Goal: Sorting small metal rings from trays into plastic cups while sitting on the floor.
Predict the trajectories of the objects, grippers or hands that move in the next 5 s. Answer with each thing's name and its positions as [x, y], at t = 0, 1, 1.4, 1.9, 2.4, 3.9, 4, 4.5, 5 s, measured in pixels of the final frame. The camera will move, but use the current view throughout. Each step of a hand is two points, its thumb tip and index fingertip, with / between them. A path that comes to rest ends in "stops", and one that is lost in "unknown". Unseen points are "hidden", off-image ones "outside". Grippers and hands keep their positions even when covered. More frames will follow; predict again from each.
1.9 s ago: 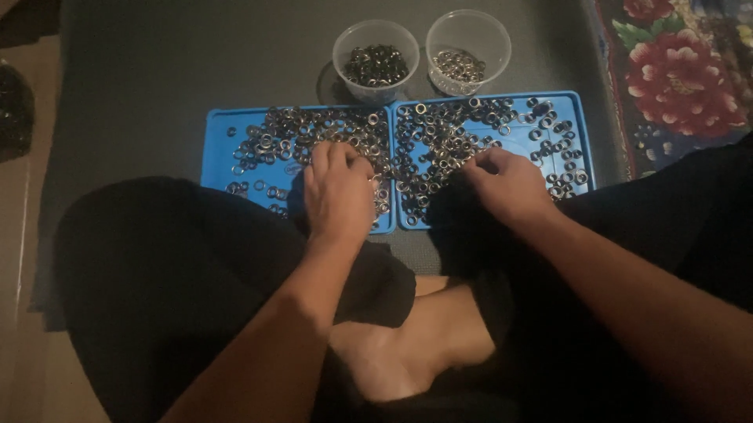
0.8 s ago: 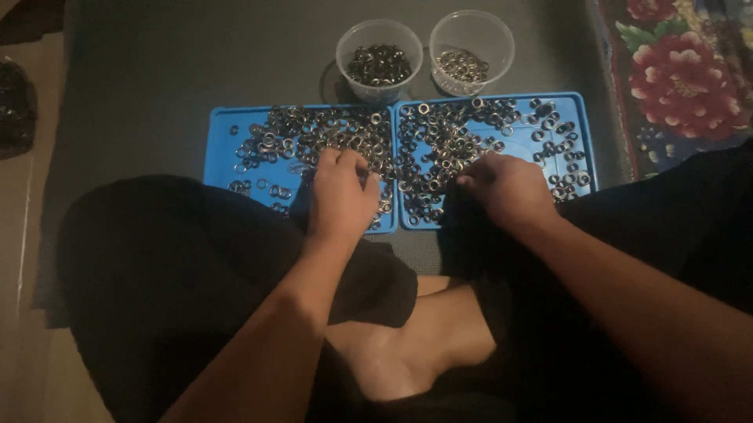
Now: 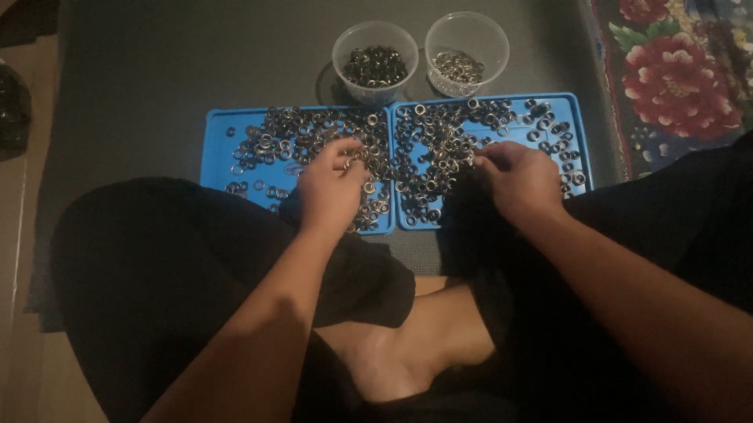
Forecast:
left hand: [357, 170]/[362, 155] [359, 169]/[359, 172] [395, 181]/[394, 168] [395, 179]/[388, 179] [384, 170]/[375, 178] [372, 170]/[366, 174] [370, 173]/[360, 173] [394, 198]/[383, 194] [389, 178]/[377, 180]
right hand: [480, 160]/[484, 151] [465, 161]/[471, 164] [475, 148]/[469, 161] [437, 192]/[440, 174] [459, 168]/[478, 169] [456, 190]/[462, 179] [460, 178]/[466, 173] [454, 180]/[458, 179] [434, 207]/[441, 193]

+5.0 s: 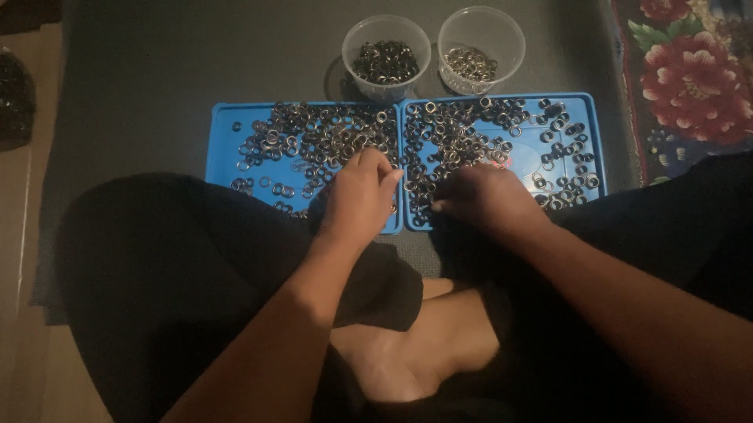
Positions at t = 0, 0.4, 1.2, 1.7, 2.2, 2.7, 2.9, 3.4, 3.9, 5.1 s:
left hand: [397, 175]/[385, 177] [392, 181]/[388, 182] [380, 178]/[382, 176] [393, 187]/[379, 181] [388, 166]/[386, 164] [399, 198]/[386, 183] [395, 192]/[386, 188] [384, 173]/[371, 172] [368, 155]/[360, 162] [386, 178]/[376, 175]
right hand: [442, 206]/[449, 191] [448, 210]/[450, 196] [466, 181]/[469, 177] [495, 155]/[485, 156] [452, 194]/[458, 179] [471, 176]/[471, 172] [474, 158]/[482, 162] [474, 158]/[478, 158] [462, 189]/[468, 177] [461, 193]/[463, 178]

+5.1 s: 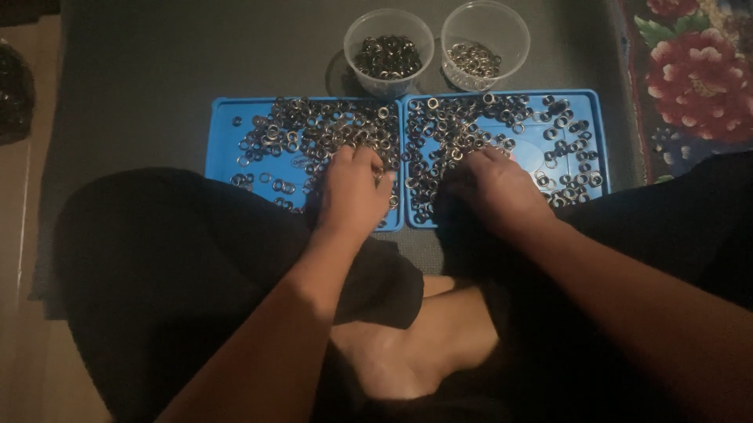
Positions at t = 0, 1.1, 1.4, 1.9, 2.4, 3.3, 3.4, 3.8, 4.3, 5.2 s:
left hand: [387, 174]/[378, 171] [398, 182]/[390, 174] [398, 183]/[381, 177] [394, 172]/[379, 175] [358, 150]/[361, 150] [393, 87]/[392, 75] [396, 62]/[398, 50] [378, 72]/[380, 49] [335, 135]/[334, 124] [379, 179]/[373, 175]
right hand: [463, 190]/[466, 174] [465, 172]/[470, 170] [457, 201]/[468, 184] [469, 187]/[474, 181] [489, 157]/[494, 155] [469, 167]/[464, 159] [470, 164]/[462, 158] [463, 156]/[453, 150] [399, 49]/[395, 23] [473, 192]/[467, 180]

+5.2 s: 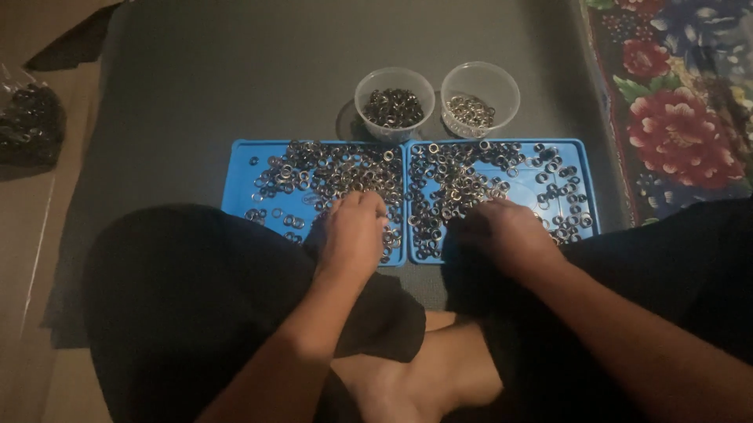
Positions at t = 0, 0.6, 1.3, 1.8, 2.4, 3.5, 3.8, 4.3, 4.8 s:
left hand: [386, 220]/[380, 216] [361, 206]/[364, 205] [373, 216]/[360, 208] [362, 206]/[359, 206] [350, 197]/[347, 198] [373, 216]/[368, 209] [373, 218]/[369, 216] [362, 210]/[353, 197] [371, 206]/[366, 209]
right hand: [477, 235]/[470, 223] [487, 221]/[477, 208] [489, 216]/[479, 203] [492, 210]/[486, 199] [492, 210]/[493, 201] [501, 205]/[502, 212] [482, 233]/[489, 228] [486, 215]/[491, 209] [490, 208]/[494, 205]

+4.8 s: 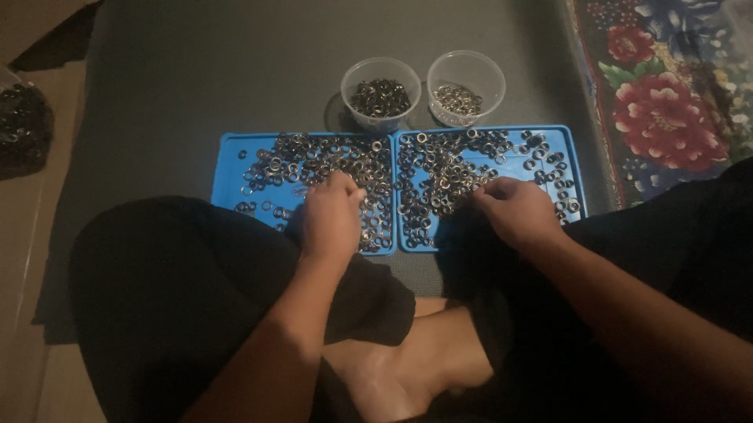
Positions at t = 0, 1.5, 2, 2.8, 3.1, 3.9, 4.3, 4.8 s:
handful of dark metal rings: hidden hidden hidden [357, 200] [354, 198] [344, 190] stops
left hand: [361, 196]/[357, 199] [368, 206]/[361, 204] [376, 205]/[367, 204] [374, 209]/[365, 203] [374, 213]/[367, 211] [348, 194]/[358, 184] [357, 196]/[354, 176] [359, 193]/[351, 181]
right hand: [480, 195]/[484, 193] [475, 215]/[473, 205] [479, 214]/[474, 204] [492, 191]/[488, 205] [474, 215]/[473, 211] [475, 188]/[482, 191] [476, 187]/[487, 183] [474, 195]/[478, 188]

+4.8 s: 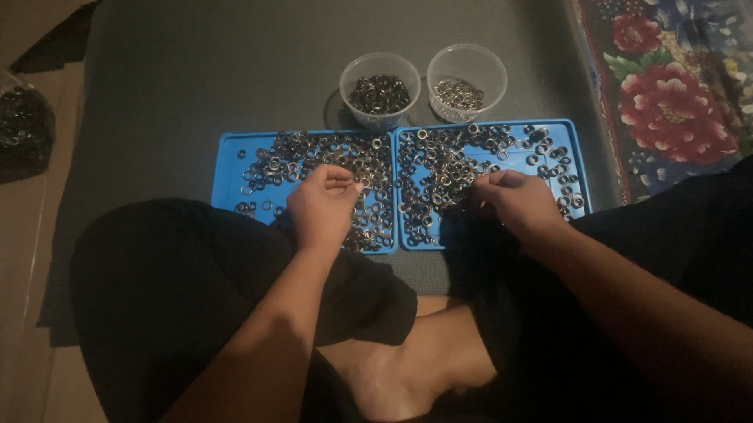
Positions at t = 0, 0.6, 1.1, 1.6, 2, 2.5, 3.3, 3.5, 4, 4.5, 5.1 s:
left hand: [357, 191]/[348, 178] [345, 189]/[350, 186] [359, 192]/[353, 192] [348, 183]/[340, 173] [349, 194]/[354, 195] [357, 188]/[349, 189] [320, 165]/[340, 187] [325, 167]/[330, 182] [329, 172]/[333, 183] [339, 177]/[331, 186] [324, 185]/[313, 186]
right hand: [472, 190]/[477, 183] [481, 185]/[476, 188] [447, 228]/[458, 214] [469, 194]/[471, 193] [476, 187]/[469, 188] [467, 200]/[469, 202] [468, 210]/[476, 212] [481, 182]/[485, 186] [500, 171]/[504, 176] [475, 192]/[481, 190] [494, 186]/[505, 195]

